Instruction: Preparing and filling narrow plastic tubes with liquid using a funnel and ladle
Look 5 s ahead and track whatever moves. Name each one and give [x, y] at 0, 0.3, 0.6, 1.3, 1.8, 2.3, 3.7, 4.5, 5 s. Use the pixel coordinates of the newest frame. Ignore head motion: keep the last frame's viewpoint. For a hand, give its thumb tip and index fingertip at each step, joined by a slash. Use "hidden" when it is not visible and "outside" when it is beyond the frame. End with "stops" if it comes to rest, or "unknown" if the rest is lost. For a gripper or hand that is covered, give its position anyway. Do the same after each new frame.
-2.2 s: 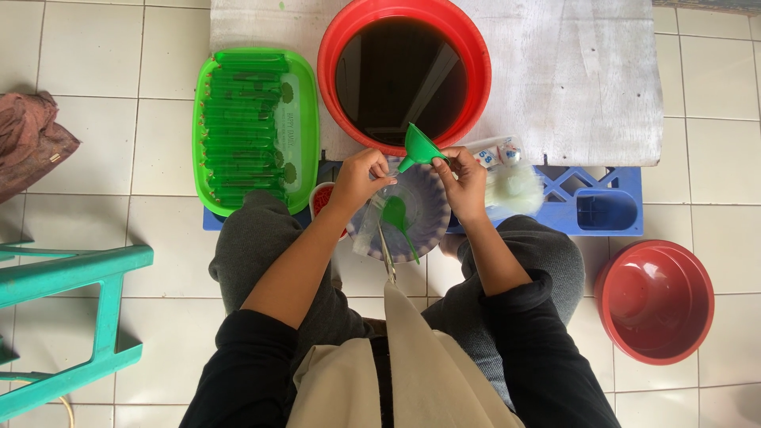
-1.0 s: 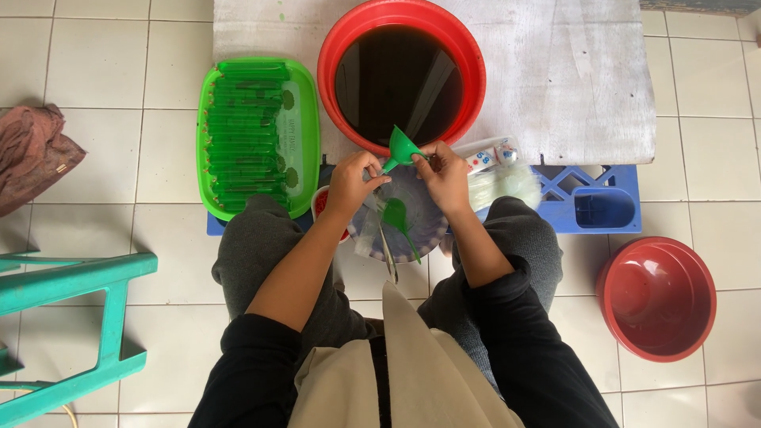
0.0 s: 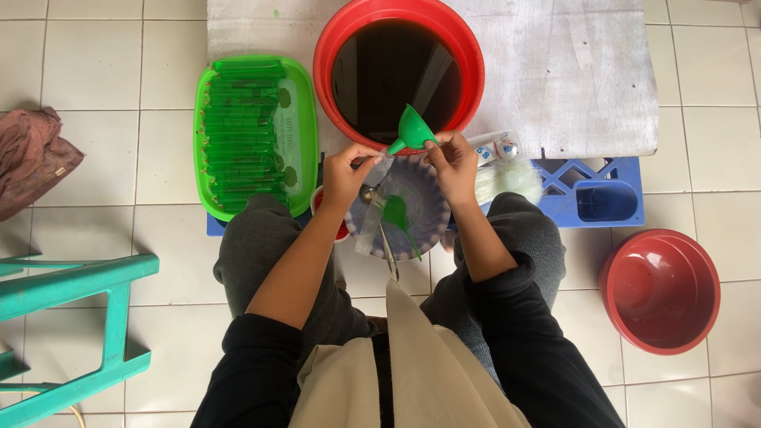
green plastic funnel: [413, 130] [414, 130] [412, 132] [393, 148] [392, 157] [363, 141] [362, 101] [356, 102] [372, 111]
green plastic ladle: [396, 215] [396, 215] [396, 215] [396, 215] [396, 215] [396, 208] [427, 134] [409, 102] [409, 80]
narrow clear plastic tube: [379, 172] [381, 171] [381, 175] [378, 191] [382, 195] [361, 179] [373, 141] [366, 140] [370, 148]
left hand: [379, 155]/[379, 151] [384, 158]/[383, 155] [384, 157]/[385, 154] [397, 175]/[397, 159] [392, 183]/[395, 170] [367, 166]/[359, 165] [374, 121]/[366, 114] [367, 125]/[360, 117] [377, 134]/[368, 124]
right hand: [426, 142]/[429, 140] [429, 140]/[432, 140] [426, 143]/[430, 140] [416, 160]/[412, 161] [426, 164]/[407, 153] [395, 240]/[406, 220] [457, 135]/[453, 131] [441, 127]/[445, 121] [449, 112]/[452, 106]

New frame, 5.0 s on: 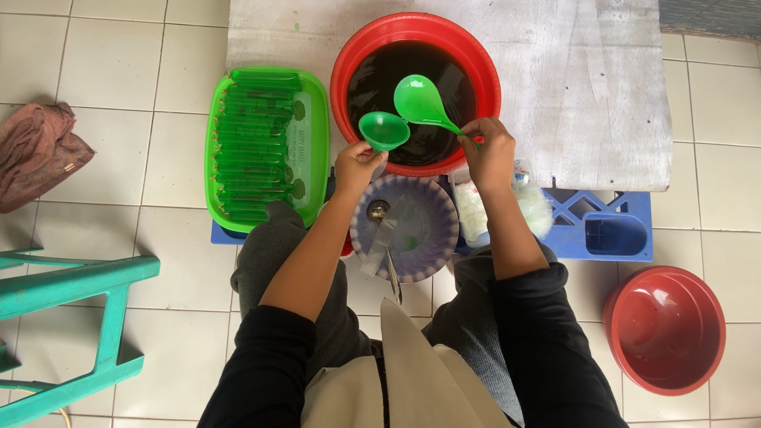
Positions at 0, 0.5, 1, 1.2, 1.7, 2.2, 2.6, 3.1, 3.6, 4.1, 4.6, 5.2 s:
green plastic funnel: [384, 131] [401, 142] [398, 130] [401, 132] [401, 136] [393, 139] [389, 140] [395, 136] [383, 131] [380, 128] [383, 132] [389, 139]
green plastic ladle: [423, 103] [410, 124] [440, 116] [440, 137] [432, 154] [423, 102] [410, 120] [441, 102] [433, 147] [417, 116] [417, 99] [424, 103]
left hand: [387, 154]/[379, 144] [401, 157]/[396, 144] [398, 153]/[393, 141] [400, 155]/[394, 144] [400, 160]/[395, 149] [390, 164]/[385, 153] [389, 161]/[383, 150] [391, 161]/[387, 149] [384, 152]/[379, 141] [382, 149]/[376, 138] [382, 155]/[375, 145] [388, 161]/[382, 152]
right hand: [461, 138]/[464, 134] [461, 135]/[459, 136] [472, 141]/[475, 136] [466, 153]/[467, 149] [453, 160]/[448, 156] [458, 135]/[458, 127] [461, 143]/[456, 138] [475, 141]/[478, 132] [459, 159]/[455, 154] [448, 138]/[445, 133] [464, 127]/[458, 120] [466, 136]/[460, 129]

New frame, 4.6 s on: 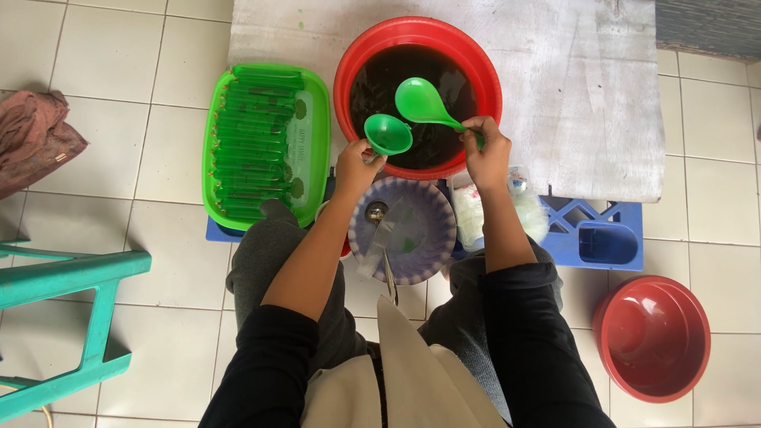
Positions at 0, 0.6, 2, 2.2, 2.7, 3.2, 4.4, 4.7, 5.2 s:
green plastic ladle: [423, 103] [431, 109] [422, 101] [419, 114] [416, 125] [428, 138] [412, 121] [403, 130] [423, 145]
right hand: [470, 133]/[465, 126] [471, 142]/[466, 136] [457, 137]/[453, 129] [461, 148]/[457, 137] [457, 155]/[452, 145] [453, 157]/[452, 154] [458, 149]/[452, 141] [450, 156]/[446, 147] [448, 164]/[446, 155]

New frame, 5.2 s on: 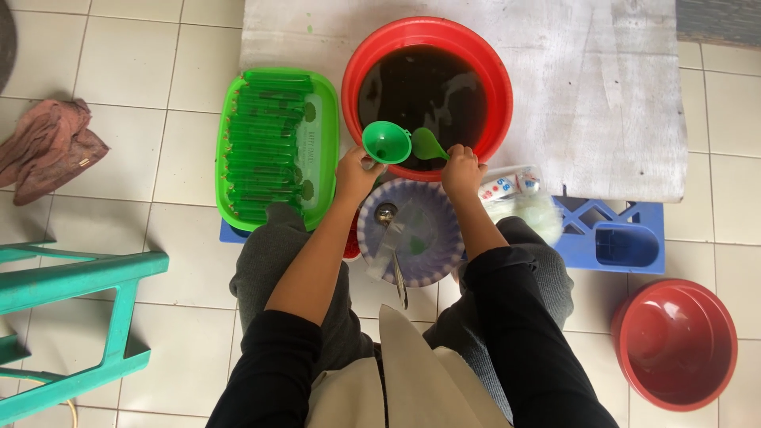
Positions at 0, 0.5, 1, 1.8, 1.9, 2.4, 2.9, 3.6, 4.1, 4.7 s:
green plastic ladle: [428, 145] [420, 143] [429, 103] [436, 112] [437, 122] [419, 152] [419, 106] [419, 114] [436, 141] [421, 144]
right hand: [454, 164]/[451, 155] [444, 160]/[440, 156] [469, 138]/[460, 130] [470, 145]/[466, 137] [468, 148]/[465, 142] [445, 165]/[440, 161] [453, 139]/[448, 129] [460, 149]/[452, 138] [463, 159]/[456, 155] [447, 163]/[441, 157]

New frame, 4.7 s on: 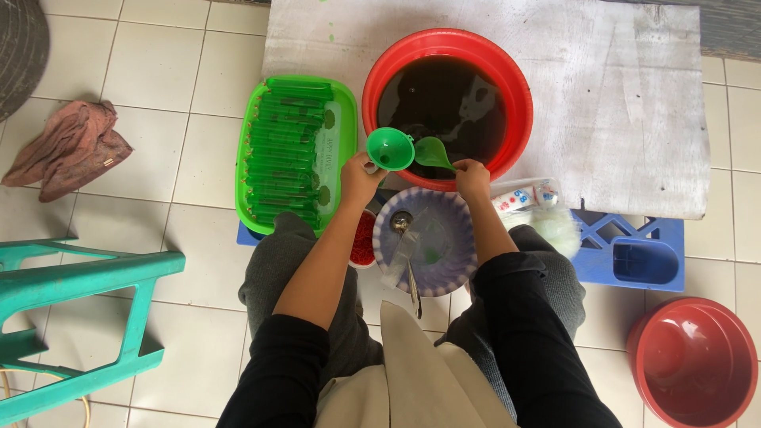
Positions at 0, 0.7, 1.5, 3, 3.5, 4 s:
green plastic funnel: [390, 149] [406, 156] [402, 152] stops
green plastic ladle: [433, 153] [432, 134] [446, 155] [455, 120] [432, 161] [439, 107]
left hand: [388, 166]/[383, 160] [404, 171]/[398, 166] [400, 171]/[396, 161] [403, 167]/[397, 157] [397, 168]/[395, 157] [396, 168]/[393, 158]
right hand: [458, 173]/[452, 167] [472, 167]/[464, 154] [472, 174]/[465, 169] [484, 160]/[483, 151] [456, 178]/[453, 173] [471, 143]/[468, 133]

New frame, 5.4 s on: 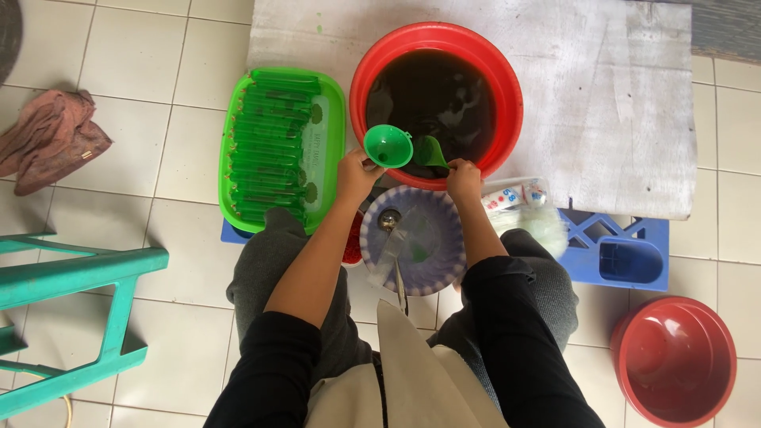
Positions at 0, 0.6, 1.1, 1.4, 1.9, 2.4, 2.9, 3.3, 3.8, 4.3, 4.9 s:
green plastic ladle: [429, 152] [434, 112] [419, 131] [414, 133] [438, 144] [428, 131] [434, 122] [415, 139] [441, 145] [429, 140] [428, 132]
right hand: [453, 170]/[449, 166] [462, 148]/[457, 138] [460, 168]/[454, 158] [457, 169]/[449, 160] [462, 166]/[459, 163] [456, 158]/[452, 153] [472, 161]/[465, 151] [461, 169]/[454, 160] [465, 169]/[461, 165] [455, 165]/[451, 155] [469, 167]/[463, 155]

